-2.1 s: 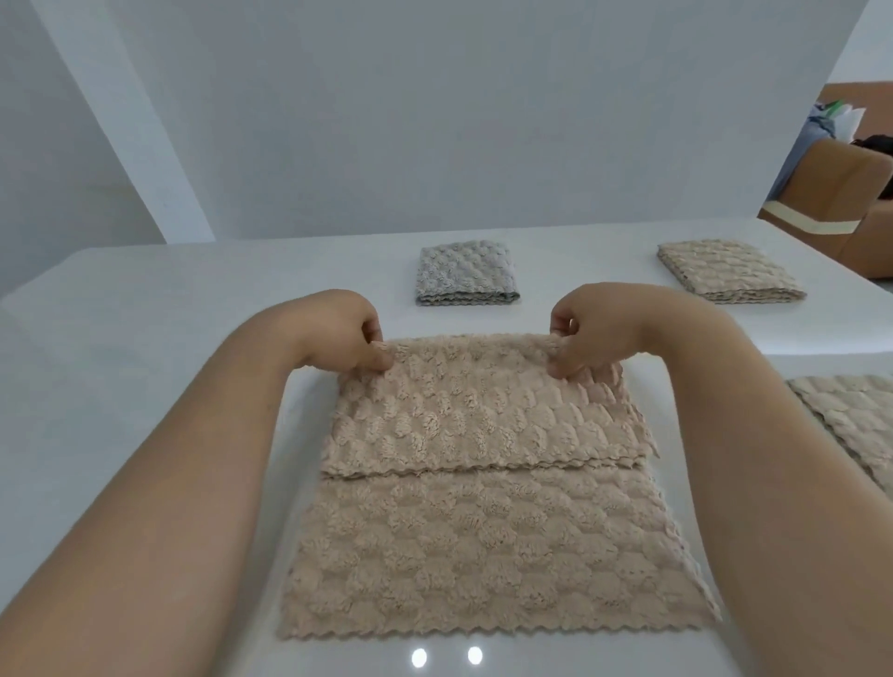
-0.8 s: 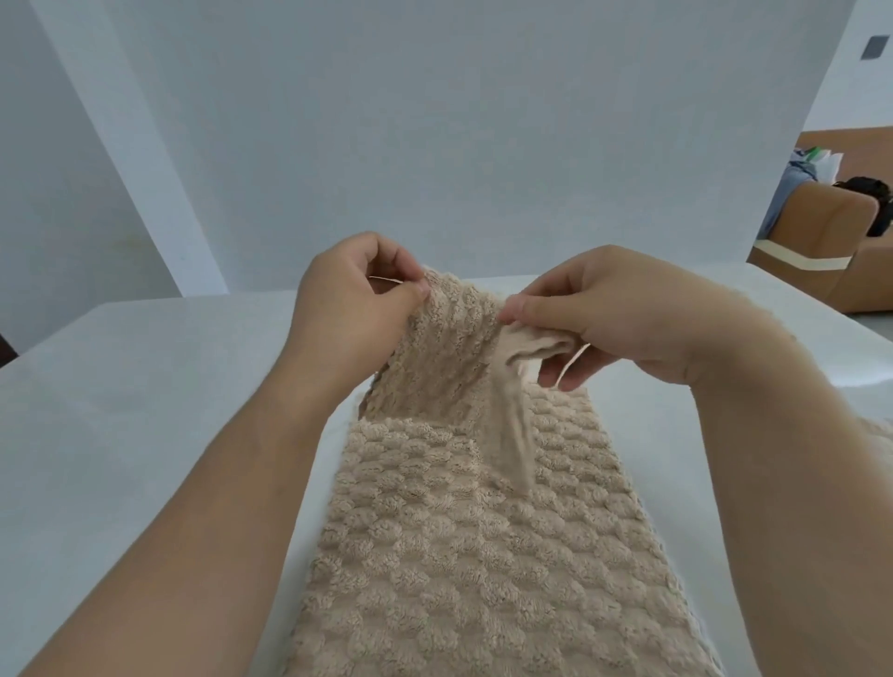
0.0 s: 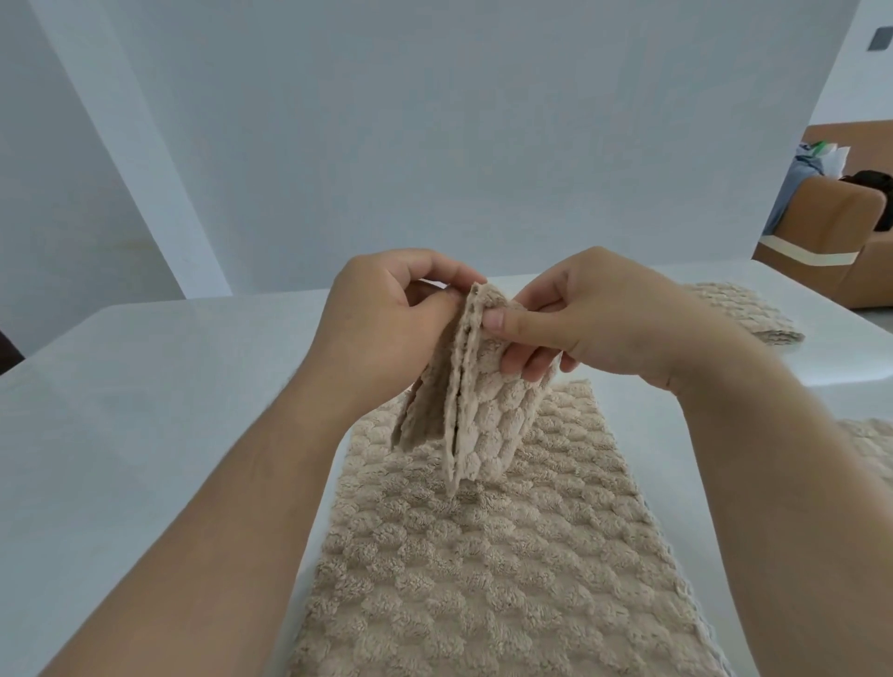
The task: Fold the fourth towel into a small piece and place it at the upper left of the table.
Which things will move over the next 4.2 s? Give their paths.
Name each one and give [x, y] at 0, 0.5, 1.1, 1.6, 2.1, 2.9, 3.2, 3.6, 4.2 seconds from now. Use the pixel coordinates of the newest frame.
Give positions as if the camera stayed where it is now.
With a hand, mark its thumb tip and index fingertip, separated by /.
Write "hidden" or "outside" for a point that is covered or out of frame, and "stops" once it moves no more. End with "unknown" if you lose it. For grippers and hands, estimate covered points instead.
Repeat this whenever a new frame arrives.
beige textured towel: [477, 384] [483, 386] [431, 371] [458, 354] [473, 387] [481, 381] [406, 357] [398, 330] [420, 321]
left hand: [460, 291]/[484, 284] [497, 308]/[496, 281] [388, 281]/[398, 246] [388, 279]/[387, 246] [458, 290]/[448, 249] [475, 295]/[442, 333] [388, 288]/[388, 325] [364, 273]/[379, 297] [377, 280]/[403, 300]
right hand: [484, 320]/[498, 347] [483, 315]/[503, 346] [479, 391]/[524, 384] [504, 297]/[526, 280] [486, 322]/[504, 333] [487, 296]/[506, 310] [462, 320]/[489, 324] [411, 382]/[444, 377] [466, 350]/[474, 302]

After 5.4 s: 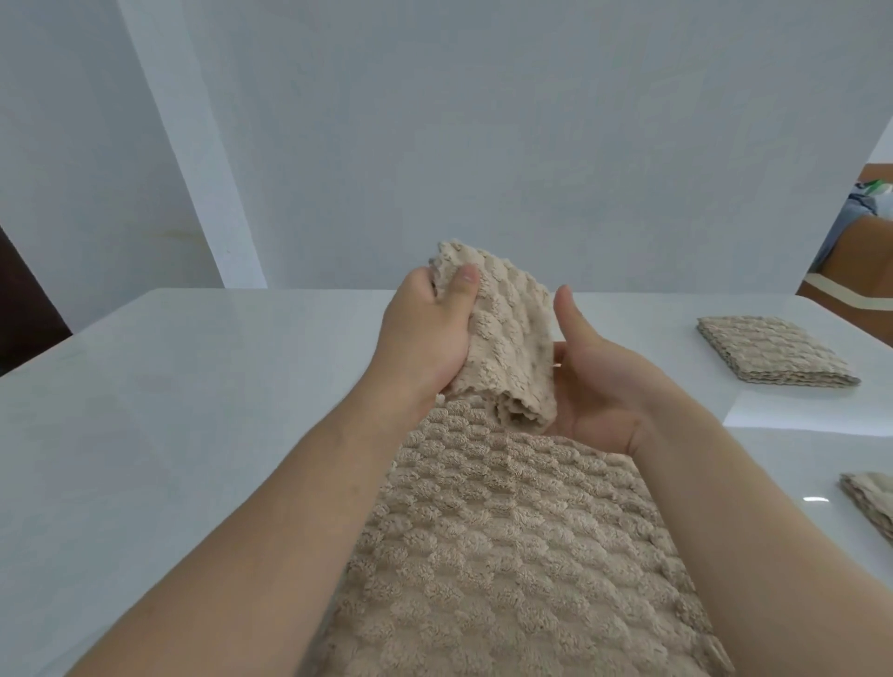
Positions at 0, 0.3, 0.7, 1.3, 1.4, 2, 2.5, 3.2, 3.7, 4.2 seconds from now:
beige textured towel: [500, 335] [524, 347] [529, 370] [531, 386] [526, 385] [304, 371] [242, 331] stops
left hand: [471, 255]/[470, 287] [483, 281]/[473, 314] [480, 324]/[506, 347] [467, 325]/[491, 359] [462, 325]/[463, 344] [270, 323]/[269, 337] [222, 293]/[218, 305] [226, 298]/[210, 299] [228, 318]/[236, 305] [218, 319]/[216, 308]
right hand: [560, 287]/[499, 350] [572, 286]/[556, 352] [570, 296]/[579, 343] [570, 312]/[574, 354] [565, 312]/[569, 348] [359, 343]/[364, 316] [285, 330]/[297, 306] [285, 323]/[301, 302] [267, 324]/[280, 310] [268, 322]/[277, 306]

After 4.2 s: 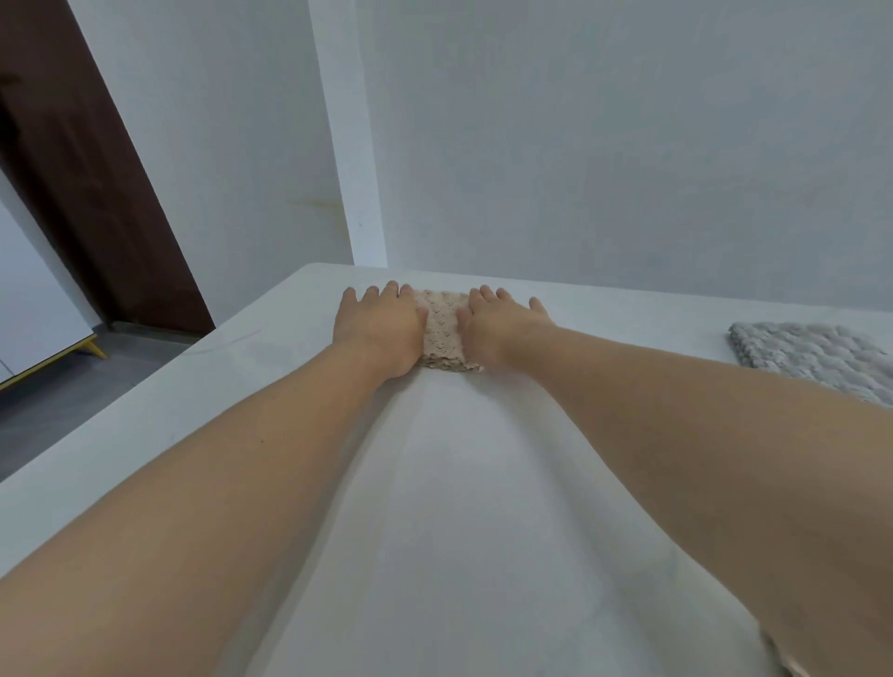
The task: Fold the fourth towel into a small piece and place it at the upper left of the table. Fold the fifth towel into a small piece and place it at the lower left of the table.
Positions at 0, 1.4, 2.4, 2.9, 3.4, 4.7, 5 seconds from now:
left hand: [412, 311]/[401, 295] [814, 518]/[762, 486] [861, 544]/[843, 502] outside outside outside outside
right hand: [474, 321]/[474, 299] outside outside outside outside outside outside

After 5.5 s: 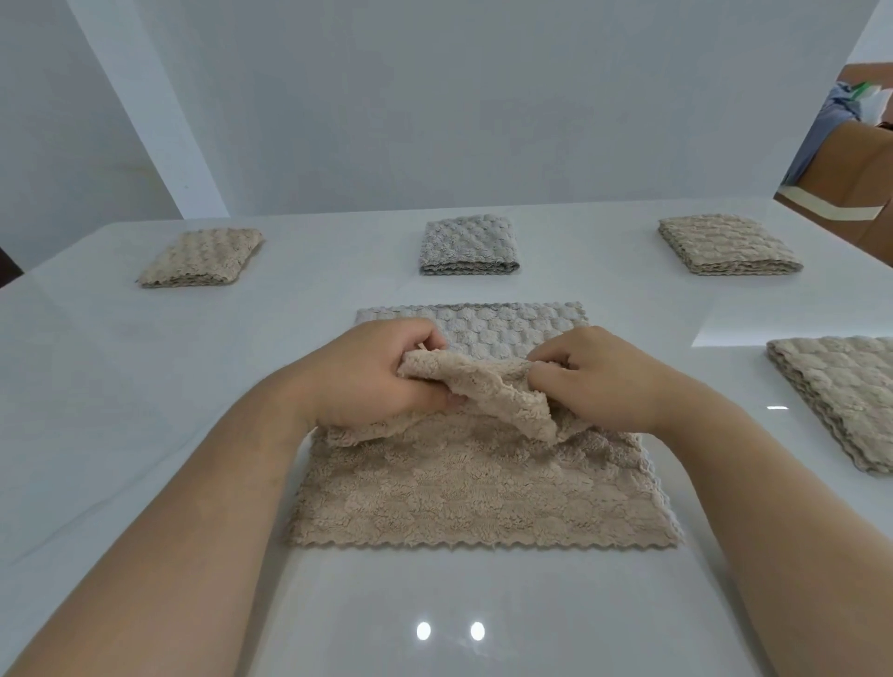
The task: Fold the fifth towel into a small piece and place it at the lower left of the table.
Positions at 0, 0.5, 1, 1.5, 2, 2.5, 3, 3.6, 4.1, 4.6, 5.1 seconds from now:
beige textured towel: [486, 444] [487, 436] [490, 383] [499, 353] [494, 360] [477, 389] [486, 439] [483, 410] [480, 418] [479, 406] [478, 387]
left hand: [462, 401]/[451, 376] [449, 441]/[472, 406] [426, 412]/[462, 333] [401, 340]/[441, 305] [405, 404]/[429, 366] [396, 429]/[413, 402] [411, 470]/[382, 448] [398, 367]/[385, 370] [383, 379]/[373, 368] [371, 359]/[373, 348] [365, 333]/[369, 305]
right hand: [530, 372]/[563, 404] [535, 360]/[534, 389] [558, 443]/[508, 344] [582, 338]/[552, 303] [561, 383]/[542, 359] [585, 406]/[565, 352] [609, 411]/[584, 401] [555, 351]/[556, 346] [550, 369]/[549, 351] [564, 338]/[563, 331] [571, 334]/[575, 302]

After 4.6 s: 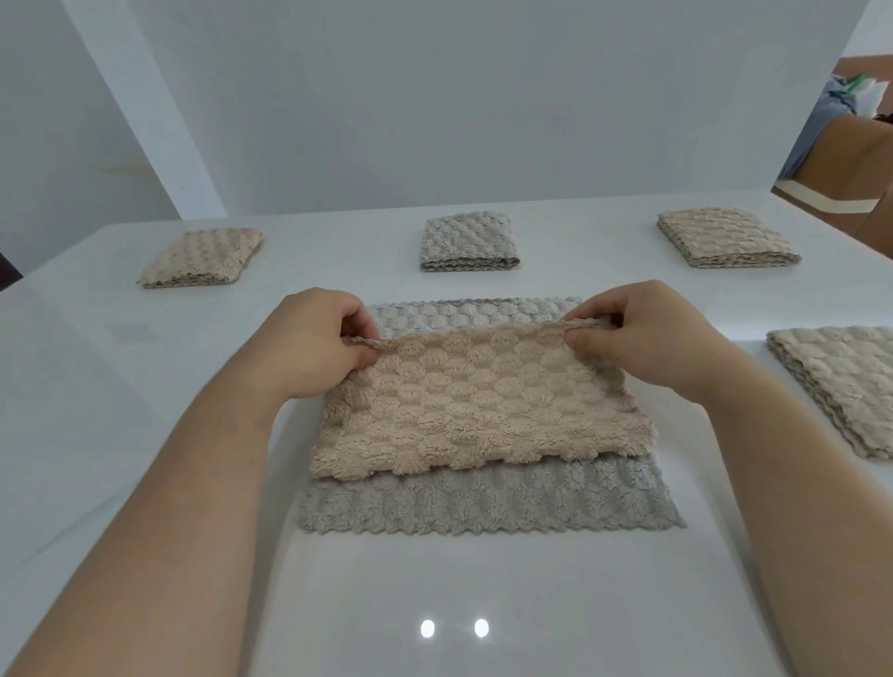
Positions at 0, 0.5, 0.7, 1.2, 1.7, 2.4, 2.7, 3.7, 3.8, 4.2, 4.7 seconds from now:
beige textured towel: [483, 399] [482, 380] [481, 361] [487, 299] [483, 293] [489, 324] [488, 337] [488, 364] stops
left hand: [375, 355]/[376, 344] [369, 329]/[372, 301] [368, 305]/[365, 297] [356, 252]/[349, 244] [342, 254]/[348, 261] [392, 299]/[376, 317] [393, 347]/[383, 331] [412, 357]/[395, 359] [441, 310]/[434, 316] [485, 346]/[477, 312] [436, 343]/[402, 312]
right hand: [566, 331]/[565, 324] [573, 328]/[576, 296] [579, 309]/[584, 292] [613, 250]/[627, 249] [618, 245]/[630, 242] [611, 297]/[613, 306] [600, 319]/[604, 333] [580, 347]/[605, 369] [557, 313]/[564, 329] [491, 342]/[488, 306] [517, 333]/[544, 303]

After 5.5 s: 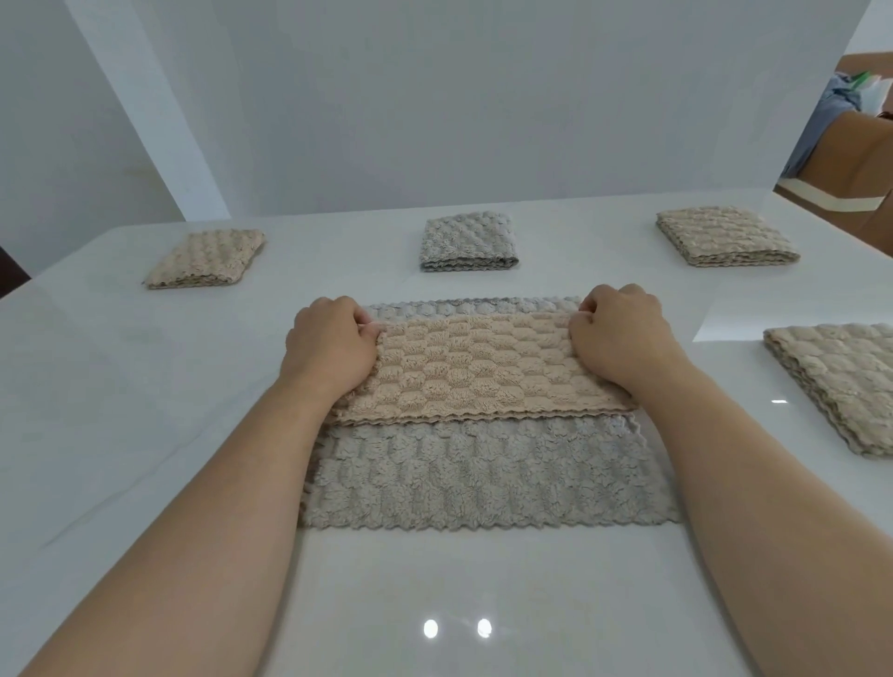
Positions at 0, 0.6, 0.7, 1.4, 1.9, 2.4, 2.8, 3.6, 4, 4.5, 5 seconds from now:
beige textured towel: [479, 367] [481, 359] [479, 356] [449, 258] [435, 244] [436, 234] [440, 230] [460, 221] [472, 211] [424, 178] [424, 198]
left hand: [374, 321]/[370, 328] [358, 300]/[340, 288] [355, 298]/[342, 288] [373, 207]/[382, 195] [419, 204]/[442, 191] [435, 185]/[452, 177] [434, 172]/[447, 143] [478, 202]/[459, 212] [472, 168]/[443, 189] [419, 124]/[411, 158] [406, 134]/[389, 177]
right hand: [589, 315]/[584, 317] [585, 299]/[588, 289] [584, 311]/[584, 303] [543, 237]/[519, 238] [480, 218]/[484, 233] [463, 193]/[477, 211] [461, 194]/[473, 181] [479, 172]/[490, 161] [482, 162]/[494, 151] [478, 181]/[508, 224] [507, 203]/[511, 247]

